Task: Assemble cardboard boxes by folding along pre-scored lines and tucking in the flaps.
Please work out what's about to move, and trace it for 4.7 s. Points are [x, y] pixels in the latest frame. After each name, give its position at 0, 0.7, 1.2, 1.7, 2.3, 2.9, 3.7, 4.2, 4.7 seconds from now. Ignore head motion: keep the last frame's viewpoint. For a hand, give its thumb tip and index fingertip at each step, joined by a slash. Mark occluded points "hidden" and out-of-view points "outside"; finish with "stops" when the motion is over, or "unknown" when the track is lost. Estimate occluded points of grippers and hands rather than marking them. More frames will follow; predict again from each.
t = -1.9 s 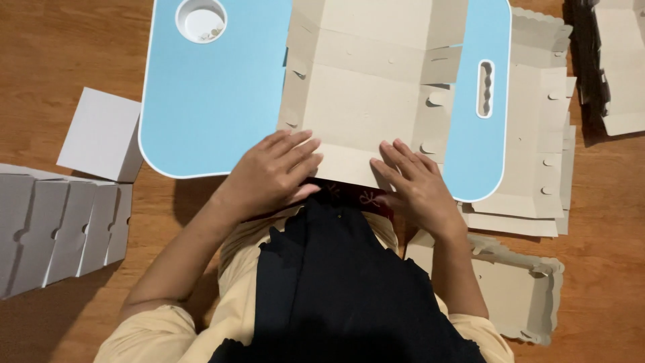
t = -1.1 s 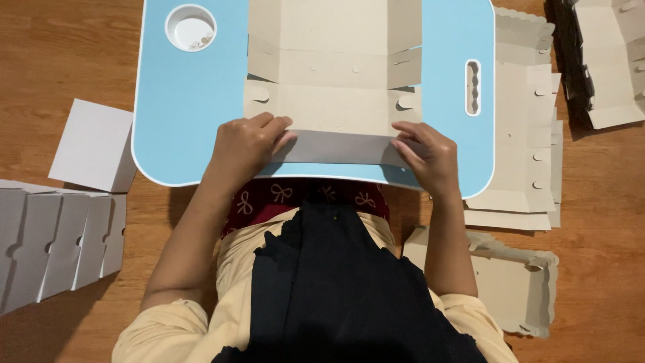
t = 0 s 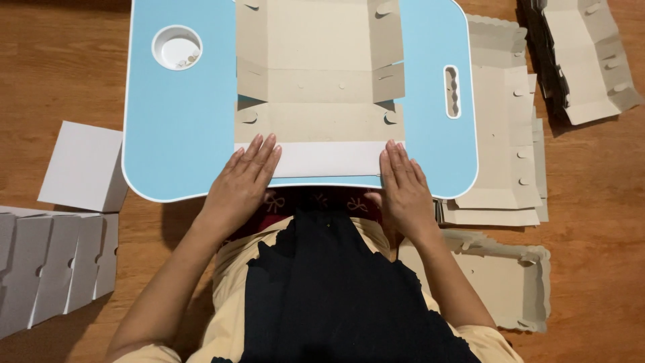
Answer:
white and tan cardboard box: [321, 83] [319, 105] [326, 101] [326, 93] [334, 97] [336, 109] [339, 120] [341, 107] [337, 100]
left hand: [266, 193]/[278, 150] [243, 187]/[252, 176] [248, 107]/[237, 94] [249, 99]/[218, 62] [260, 127]/[214, 76] [257, 163]/[253, 158] [264, 176]/[273, 169] [264, 153]/[278, 147] [268, 101]/[273, 106]
right hand: [366, 196]/[382, 153] [407, 190]/[405, 185] [411, 114]/[430, 88] [417, 88]/[430, 73] [407, 141]/[414, 107] [403, 184]/[404, 149] [412, 193]/[421, 144] [423, 172]/[408, 168] [413, 108]/[409, 114]

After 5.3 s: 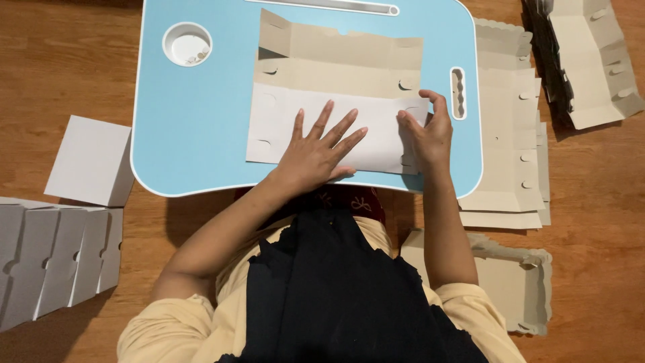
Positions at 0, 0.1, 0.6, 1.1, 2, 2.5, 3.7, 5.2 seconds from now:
white and tan cardboard box: [338, 97] [336, 97] [337, 97] [336, 94] [334, 96] [339, 104] [327, 121] [319, 122]
left hand: [354, 172]/[364, 132] [354, 173]/[361, 135] [354, 170]/[366, 132] [294, 94]/[312, 76] [276, 43]/[293, 25] [277, 53]/[295, 46] [272, 76]/[280, 88] [324, 113]/[322, 78]
right hand: [402, 113]/[422, 93] [405, 114]/[429, 90] [349, 41]/[356, 13] [346, 41]/[349, 30] [340, 47]/[357, 41] [400, 71]/[405, 29] [368, 117]/[368, 94] [323, 112]/[330, 84]

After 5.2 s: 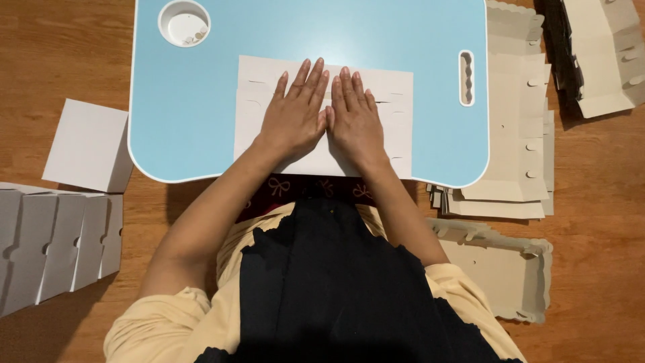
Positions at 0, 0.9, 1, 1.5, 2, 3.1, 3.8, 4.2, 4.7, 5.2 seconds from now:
white and tan cardboard box: [324, 117] [328, 117] [328, 116] [327, 115] [328, 114] [330, 117] [331, 117] [331, 120] [335, 120] [338, 85]
left hand: [330, 109]/[328, 71] [307, 102]/[301, 63] [286, 99]/[281, 60] [289, 98]/[284, 59] [363, 114]/[364, 76] [284, 99]/[275, 61] [273, 103]/[254, 65] [233, 111]/[232, 99] [249, 121]/[243, 104] [248, 121]/[249, 124]
right hand: [328, 107]/[336, 76] [360, 100]/[383, 69] [373, 99]/[394, 69] [297, 107]/[316, 69] [367, 98]/[387, 67] [362, 119]/[383, 84] [371, 119]/[392, 86] [421, 120]/[443, 91] [423, 130]/[441, 110] [438, 126]/[449, 135]

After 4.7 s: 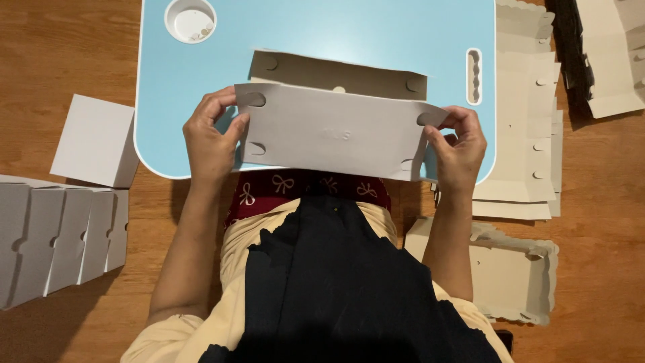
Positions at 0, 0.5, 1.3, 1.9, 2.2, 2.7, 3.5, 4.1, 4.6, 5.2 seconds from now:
white and tan cardboard box: [336, 116] [338, 81] [338, 82] [324, 89] [319, 91] [319, 90] [312, 84] [318, 78] stops
left hand: [250, 116]/[243, 99] [248, 116]/[249, 119] [250, 157]/[255, 151] [260, 162]/[266, 155] [259, 165]/[268, 151] [287, 190]/[272, 147] [270, 158]/[254, 128] [320, 145]/[320, 129] [393, 166]/[406, 154] [374, 155]/[370, 145]
right hand: [426, 127]/[444, 107] [441, 123]/[451, 132] [431, 167]/[439, 142] [421, 165]/[417, 162] [422, 172]/[418, 152] [402, 172]/[420, 134] [396, 145]/[402, 126] [393, 142]/[404, 129] [406, 140]/[417, 123] [389, 143]/[397, 127]

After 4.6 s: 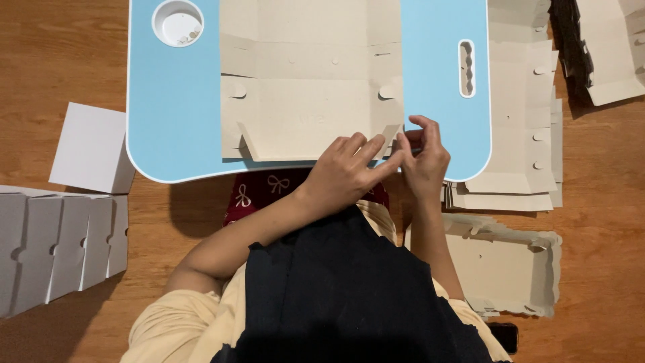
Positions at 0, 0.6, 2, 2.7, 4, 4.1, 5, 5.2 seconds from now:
white and tan cardboard box: [310, 76] [311, 75] [315, 74] [317, 72] [314, 71] [315, 72] [334, 65] [333, 64]
left hand: [388, 162]/[400, 149] [368, 152]/[364, 142] [362, 154]/[371, 138] [362, 151]/[374, 135] [240, 139]/[243, 121] [251, 137]/[250, 123] [297, 134]/[293, 128] [297, 133]/[291, 128]
right hand: [402, 136]/[412, 118] [384, 139]/[391, 123] [375, 140]/[396, 125] [384, 134]/[389, 130] [357, 151]/[349, 146] [315, 165]/[307, 161] [329, 143]/[323, 137] [331, 144]/[325, 134]

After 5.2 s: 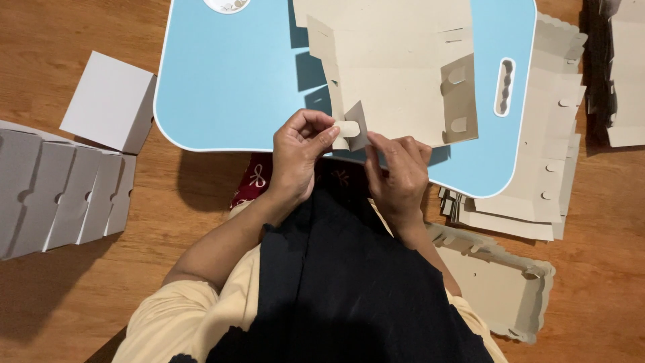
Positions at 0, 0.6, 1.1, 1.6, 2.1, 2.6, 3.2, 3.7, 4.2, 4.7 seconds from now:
white and tan cardboard box: [391, 63] [395, 62] [388, 63] [393, 60] [388, 53] [397, 54] [384, 67] [384, 67] [394, 67] [374, 70]
left hand: [337, 126]/[330, 120] [338, 127]/[330, 121] [342, 129]/[333, 123] [312, 68]/[303, 64] [455, 42]/[477, 23] [450, 14]/[451, 22] [421, 65]/[436, 61] [423, 82]/[432, 83] [386, 42]/[418, 4] [287, 63]/[296, 51]
right hand: [371, 143]/[369, 132] [372, 142]/[369, 129] [356, 148]/[352, 132] [425, 113]/[425, 98] [464, 83]/[461, 81] [471, 87]/[460, 85] [459, 81]/[474, 101] [453, 67]/[453, 88] [458, 76]/[456, 75] [310, 116]/[312, 80]

